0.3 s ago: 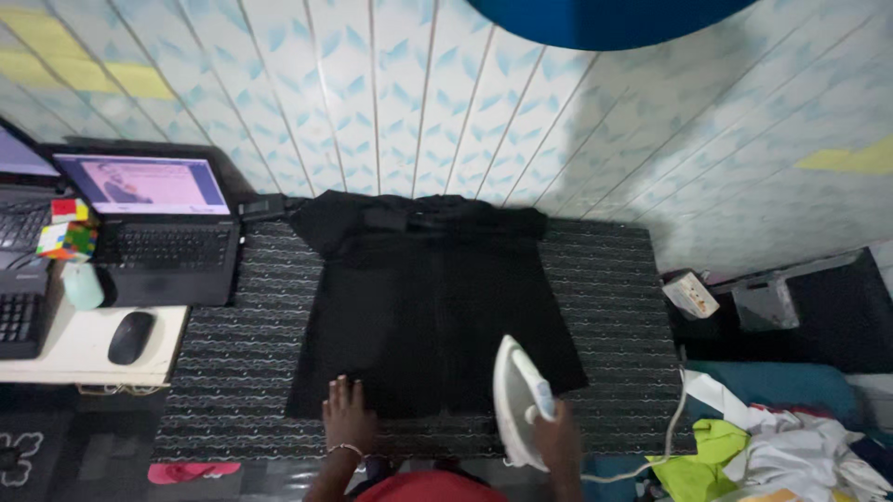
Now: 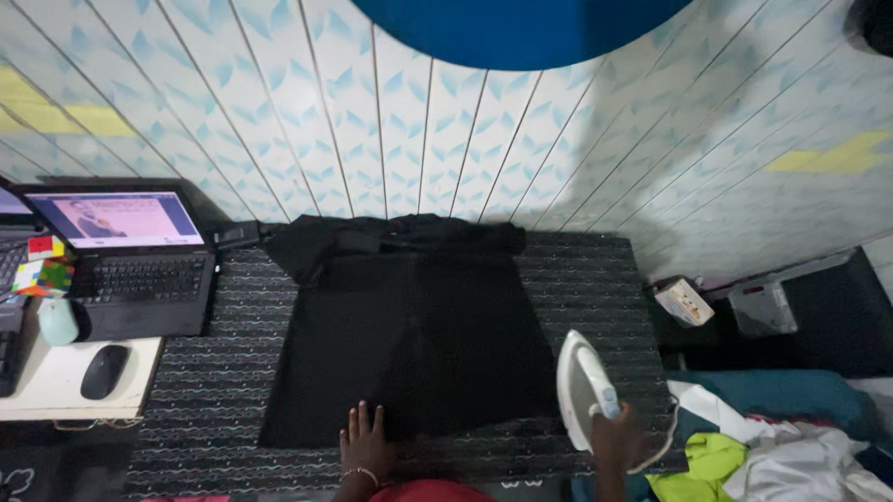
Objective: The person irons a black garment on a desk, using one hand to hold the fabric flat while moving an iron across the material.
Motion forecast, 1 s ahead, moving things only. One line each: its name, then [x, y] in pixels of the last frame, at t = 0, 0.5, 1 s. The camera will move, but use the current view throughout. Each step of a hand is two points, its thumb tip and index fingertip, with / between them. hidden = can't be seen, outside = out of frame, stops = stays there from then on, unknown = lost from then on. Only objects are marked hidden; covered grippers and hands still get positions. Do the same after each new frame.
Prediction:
white clothes iron: [586, 389] [611, 307] [611, 269]
left hand: [391, 442]/[378, 404] [399, 420]/[392, 394] [421, 428]/[399, 391]
right hand: [598, 407]/[620, 397] [617, 324]/[640, 317] [612, 272]/[628, 274]

